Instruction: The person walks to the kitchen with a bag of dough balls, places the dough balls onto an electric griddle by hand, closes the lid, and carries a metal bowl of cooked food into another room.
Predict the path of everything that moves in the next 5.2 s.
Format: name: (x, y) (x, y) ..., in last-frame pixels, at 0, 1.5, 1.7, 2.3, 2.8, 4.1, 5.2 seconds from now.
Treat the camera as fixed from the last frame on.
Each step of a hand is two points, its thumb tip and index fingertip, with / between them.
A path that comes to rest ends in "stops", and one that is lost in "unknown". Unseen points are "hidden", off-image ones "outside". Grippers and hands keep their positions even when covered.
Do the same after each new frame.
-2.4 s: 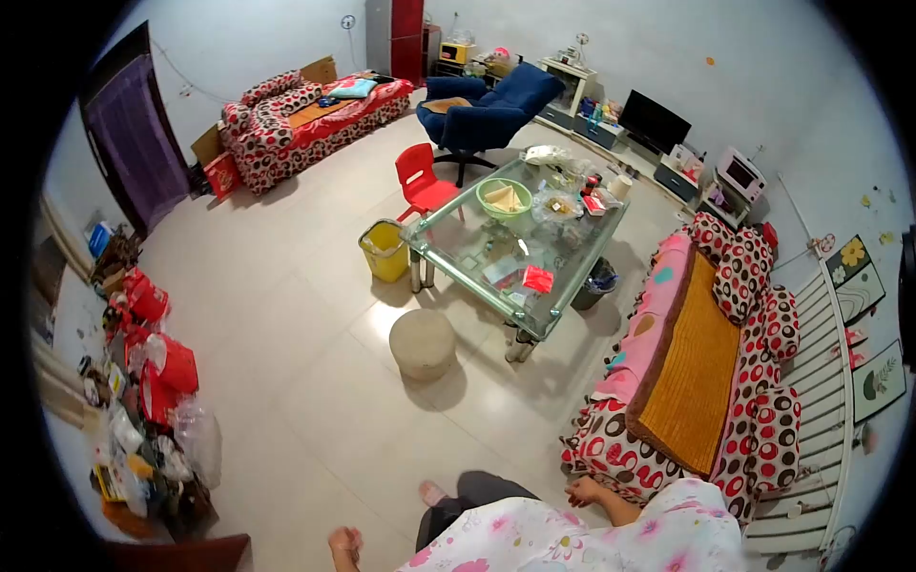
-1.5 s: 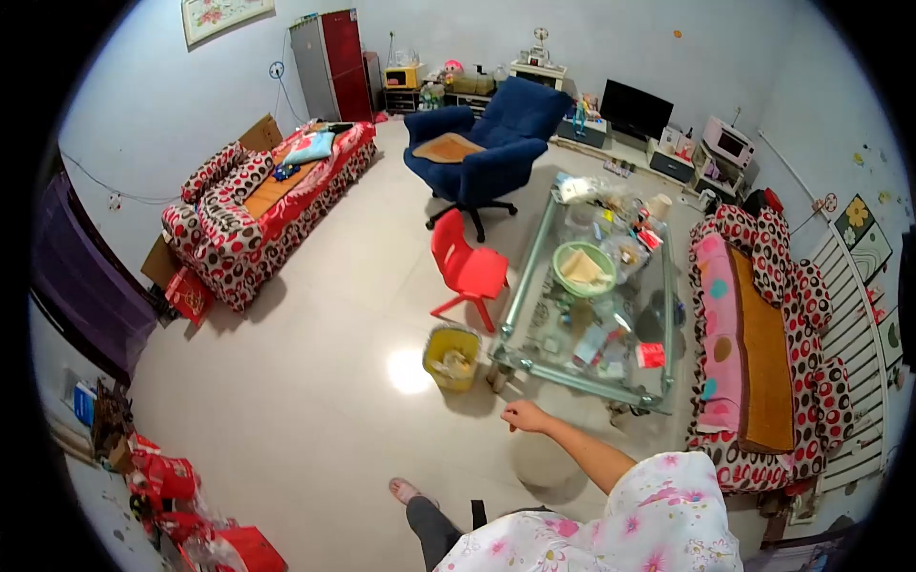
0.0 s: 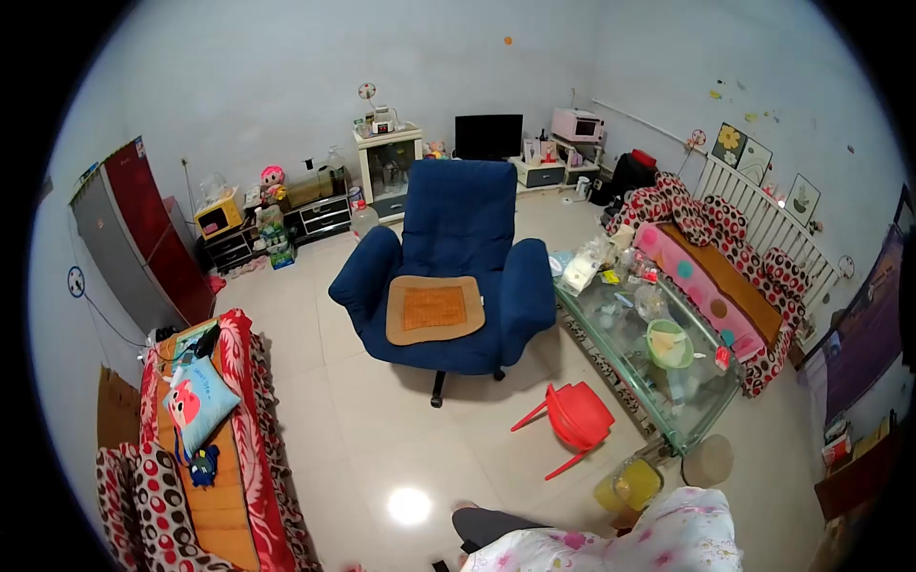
clear plastic bag of dough balls: hidden (225, 192) (225, 192) (225, 192) (225, 192) (235, 179) (240, 248)

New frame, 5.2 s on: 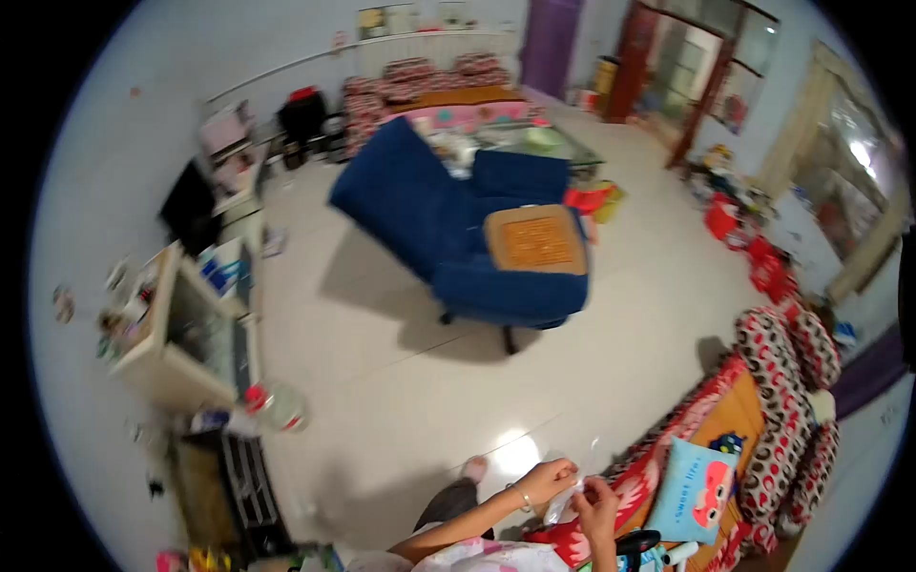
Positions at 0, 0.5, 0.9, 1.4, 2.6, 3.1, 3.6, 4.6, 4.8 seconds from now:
clear plastic bag of dough balls: (567, 500) (669, 417) (704, 312) (731, 261) (704, 168) (683, 141) (674, 130) (655, 103) (655, 102)
left hand: (576, 479)/(574, 472) (679, 400)/(681, 395) (714, 309)/(709, 306) (733, 251)/(731, 248) (703, 162)/(702, 162) (685, 134)/(683, 134) (674, 124)/(673, 124) (655, 99)/(655, 99) (655, 97)/(654, 97)
right hand: (578, 492)/(584, 482) (681, 410)/(684, 407) (716, 316)/(716, 315) (734, 259)/(735, 260) (706, 162)/(706, 162) (686, 136)/(687, 137) (676, 125)/(676, 126) (657, 100)/(657, 101) (657, 100)/(657, 101)

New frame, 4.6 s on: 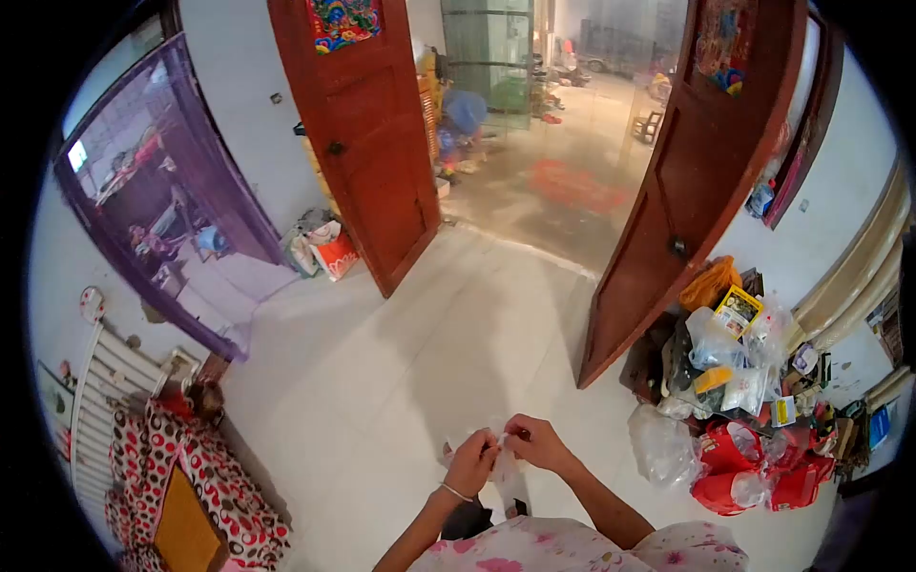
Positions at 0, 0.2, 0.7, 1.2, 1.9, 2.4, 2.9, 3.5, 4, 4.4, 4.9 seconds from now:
clear plastic bag of dough balls: (499, 460) (496, 404) (496, 283) (493, 201) (494, 170) (503, 162) (512, 157) (530, 155) (533, 146) (533, 142) (562, 122)
clear plastic strip door curtain: (537, 129) (537, 129) (537, 129) (537, 129) (537, 129) (537, 129) (537, 129) (537, 129) (537, 129) (543, 95) (507, 90)
left hand: (495, 447)/(492, 450) (488, 386)/(484, 386) (493, 280)/(491, 277) (492, 197)/(491, 192) (504, 169)/(499, 173) (490, 155)/(491, 154) (509, 156)/(511, 153) (520, 148)/(517, 149) (529, 139)/(529, 142) (545, 91)/(549, 90) (526, 71)/(526, 63)
right hand: (508, 440)/(507, 437) (504, 384)/(505, 386) (505, 277)/(506, 280) (501, 194)/(501, 198) (507, 165)/(509, 173) (515, 161)/(512, 171) (515, 149)/(515, 149) (535, 153)/(539, 155) (536, 148)/(540, 146) (534, 136)/(535, 138) (574, 117)/(574, 121)

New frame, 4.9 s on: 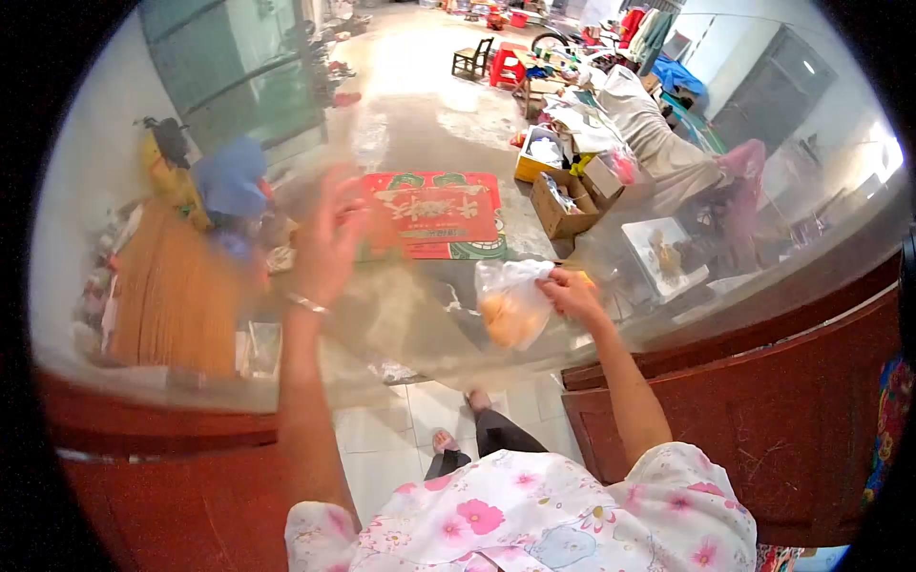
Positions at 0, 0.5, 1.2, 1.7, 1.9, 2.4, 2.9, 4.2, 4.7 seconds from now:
clear plastic bag of dough balls: (511, 305) (580, 213) (520, 138) (426, 71) (419, 68) (408, 44) (395, 33) (383, 5) outside
clear plastic strip door curtain: (308, 243) (215, 322) hidden hidden hidden hidden hidden hidden hidden
left hand: (359, 213)/(343, 166) (180, 192)/(163, 176) (299, 92)/(297, 91) (431, 68)/(430, 62) (414, 66)/(412, 66) (397, 40)/(398, 42) (377, 30)/(378, 31) (373, 7)/(372, 8) (367, 3)/(367, 3)
right hand: (539, 285)/(536, 287) (604, 204)/(608, 211) (535, 130)/(534, 133) (437, 70)/(435, 63) (432, 63)/(430, 59) (421, 45)/(422, 47) (413, 34)/(412, 37) outside/(392, 2) outside

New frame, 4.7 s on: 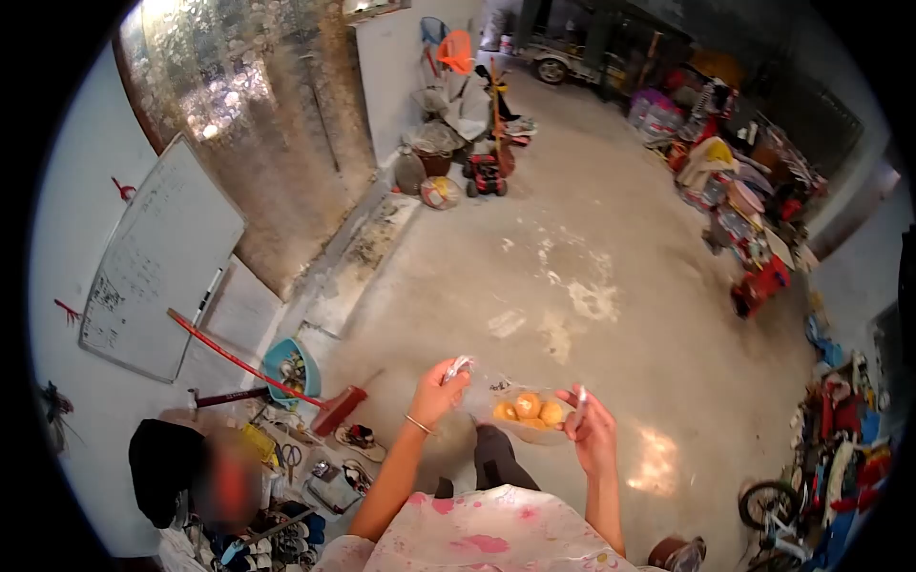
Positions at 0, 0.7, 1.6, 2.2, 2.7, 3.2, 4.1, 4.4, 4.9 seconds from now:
clear plastic bag of dough balls: (524, 409) (374, 161) (291, 82) (293, 79) (293, 85) (259, 69) (236, 57) (235, 51) (239, 43)
floral patterned plastic door curtain: (258, 143) (258, 143) (172, 87) (184, 117) (204, 96) hidden hidden hidden hidden
left hand: (465, 380)/(468, 365) (292, 175)/(292, 176) (211, 73)/(212, 67) (174, 92)/(172, 88) (171, 59)/(165, 59) (200, 64)/(194, 68) (225, 66)/(224, 68) (221, 60)/(223, 60) (231, 46)/(233, 46)
right hand: (594, 407)/(579, 391) (396, 140)/(395, 138) (298, 68)/(296, 72) (306, 62)/(305, 68) (305, 66)/(303, 73) (269, 58)/(270, 63) (244, 46)/(246, 48) (243, 41)/(245, 43) (246, 37)/(251, 36)

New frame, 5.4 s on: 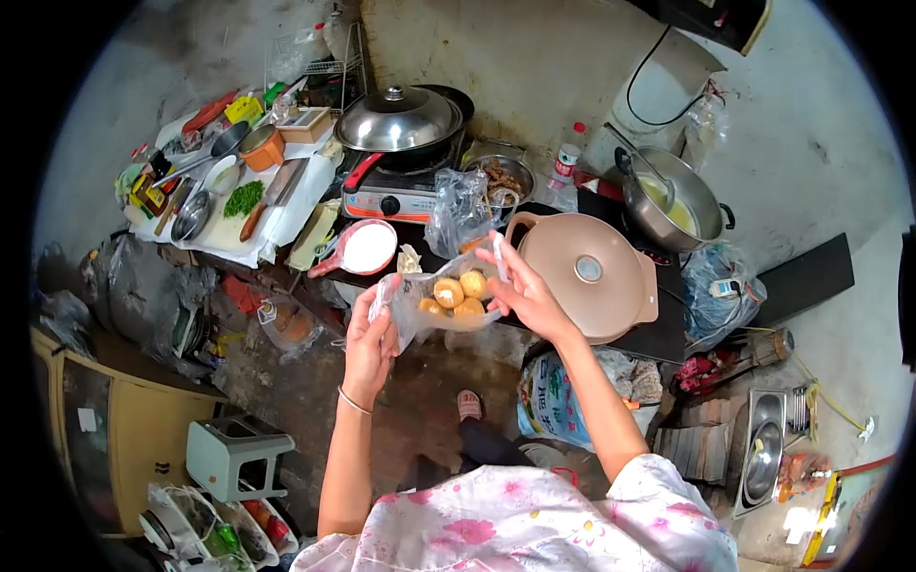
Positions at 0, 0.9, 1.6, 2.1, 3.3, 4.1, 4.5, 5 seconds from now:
clear plastic bag of dough balls: (449, 297) (435, 247) (451, 251) (455, 261) (455, 245) (443, 260) (434, 240) (432, 238)
pinkish-beige electric griddle lid: (585, 275) (585, 275) (597, 242) (707, 293) stops
left hand: (384, 307)/(387, 286) (387, 258)/(393, 246) (394, 242)/(400, 225) (394, 247)/(397, 233) (401, 236)/(408, 223) (392, 259)/(403, 242) (394, 262)/(407, 247) (393, 254)/(405, 241)
right hand: (492, 283)/(497, 236) (500, 264)/(512, 269) (566, 200)/(569, 215) (785, 275)/(775, 282) (568, 276)/(585, 246) (467, 274)/(470, 272) (453, 302)/(462, 293) (455, 276)/(463, 268)

